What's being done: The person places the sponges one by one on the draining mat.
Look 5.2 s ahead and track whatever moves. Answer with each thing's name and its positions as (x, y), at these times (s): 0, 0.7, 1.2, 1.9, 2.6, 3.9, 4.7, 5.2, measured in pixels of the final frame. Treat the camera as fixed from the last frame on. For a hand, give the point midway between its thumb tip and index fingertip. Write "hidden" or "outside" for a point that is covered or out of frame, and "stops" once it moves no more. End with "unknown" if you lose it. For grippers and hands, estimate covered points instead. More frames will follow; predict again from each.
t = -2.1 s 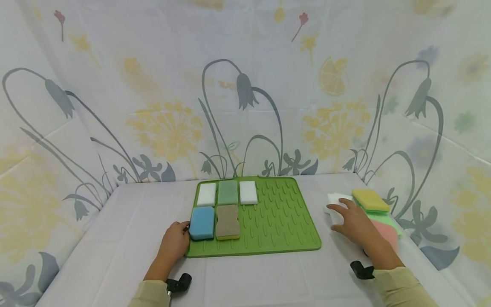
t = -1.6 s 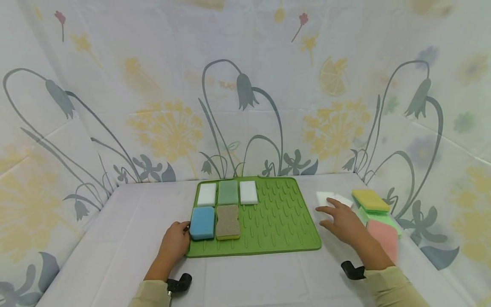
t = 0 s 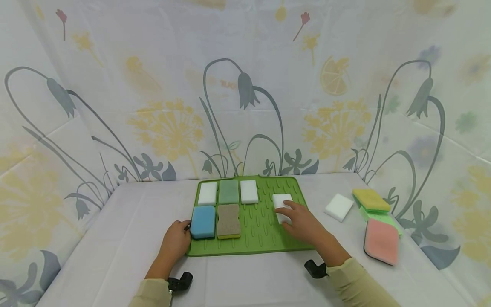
white rectangular sponge: (284, 208) (269, 211) (262, 214) (253, 217) stops
right hand: (281, 216) (267, 219) (258, 221) (249, 224) (247, 225) (273, 212) (300, 203) (314, 202)

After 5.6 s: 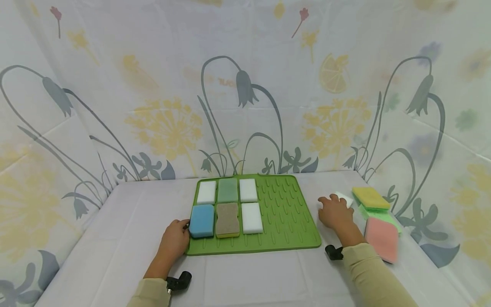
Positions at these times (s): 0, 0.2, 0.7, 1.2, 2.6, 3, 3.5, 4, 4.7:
white rectangular sponge: (340, 204) (340, 204) (340, 204) (338, 202) (313, 188) (304, 186) (297, 185) (287, 185) (273, 186)
right hand: (321, 204) (323, 205) (327, 206) (326, 204) (306, 193) (300, 192) (291, 192) (283, 191) (270, 192)

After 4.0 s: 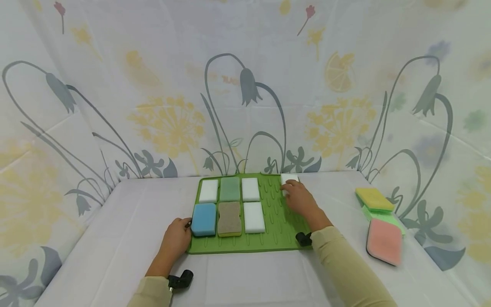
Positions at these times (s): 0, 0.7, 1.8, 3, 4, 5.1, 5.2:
white rectangular sponge: (290, 185) (276, 186) (269, 189) stops
right hand: (286, 191) (273, 192) (265, 195) (276, 194) (310, 194) (351, 194) (354, 195)

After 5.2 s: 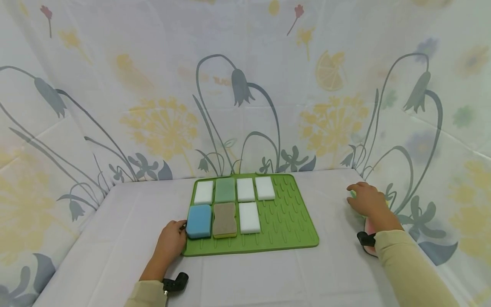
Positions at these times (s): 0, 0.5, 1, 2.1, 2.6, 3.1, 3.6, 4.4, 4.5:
yellow sponge: (369, 197) (368, 197) (368, 196) (352, 187) (336, 189) (323, 192) (309, 199) (287, 208) (284, 209)
right hand: (348, 192) (358, 197) (359, 200) (344, 192) (331, 196) (318, 201) (305, 206) (284, 214) (282, 215)

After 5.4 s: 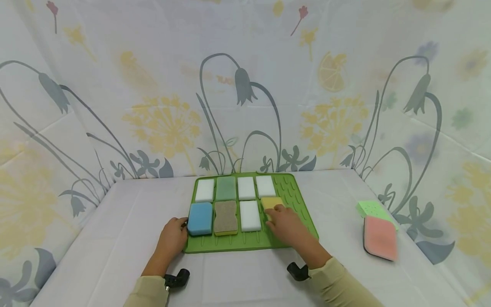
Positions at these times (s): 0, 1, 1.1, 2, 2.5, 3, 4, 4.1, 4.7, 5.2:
right hand: (267, 217) (266, 223) (266, 222) (295, 215) (313, 218) (332, 222) (355, 231) (356, 232) (365, 233) (360, 228)

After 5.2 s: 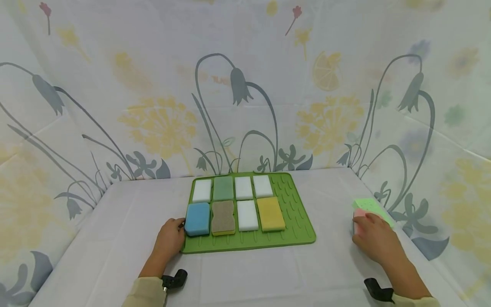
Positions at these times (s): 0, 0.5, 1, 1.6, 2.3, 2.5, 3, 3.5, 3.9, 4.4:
pink sponge with dark underside: (368, 228) (353, 214) (337, 201) (320, 193) (303, 186) (299, 185) (293, 182) (287, 183) stops
right hand: (357, 226) (343, 213) (329, 203) (313, 195) (296, 188) (293, 188) (287, 184) (281, 184) stops

